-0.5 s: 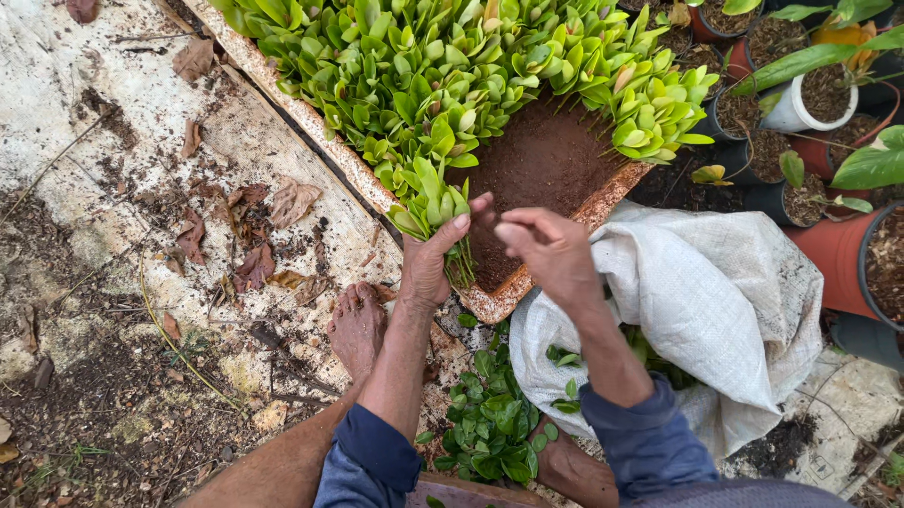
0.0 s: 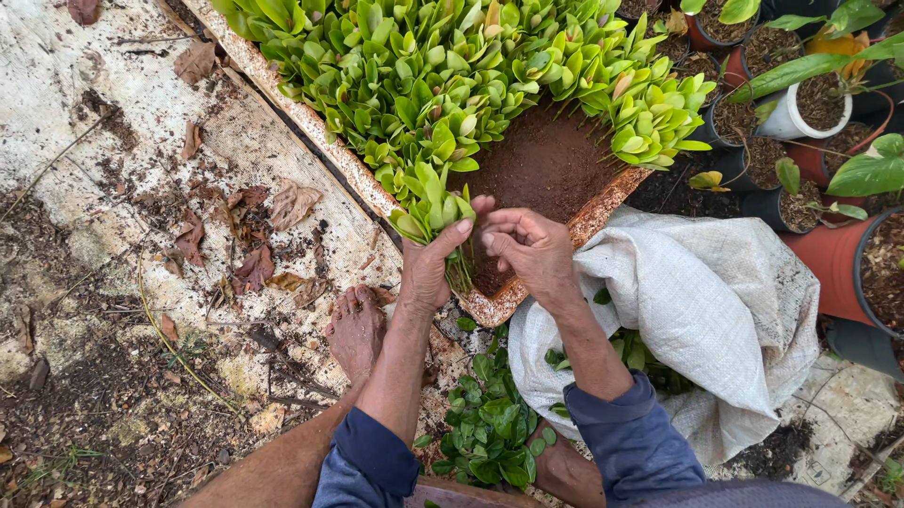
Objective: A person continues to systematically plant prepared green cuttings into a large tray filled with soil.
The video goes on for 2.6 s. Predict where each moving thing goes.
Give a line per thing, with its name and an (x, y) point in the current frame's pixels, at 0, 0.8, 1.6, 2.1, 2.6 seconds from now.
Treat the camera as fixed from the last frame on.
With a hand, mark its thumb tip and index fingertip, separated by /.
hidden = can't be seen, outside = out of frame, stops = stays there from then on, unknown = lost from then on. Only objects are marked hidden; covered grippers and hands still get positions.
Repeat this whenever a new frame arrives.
right hand: (482, 236)/(488, 217) (618, 146)/(621, 131) (634, 130)/(639, 115) (614, 138)/(639, 137) (607, 145)/(625, 135)

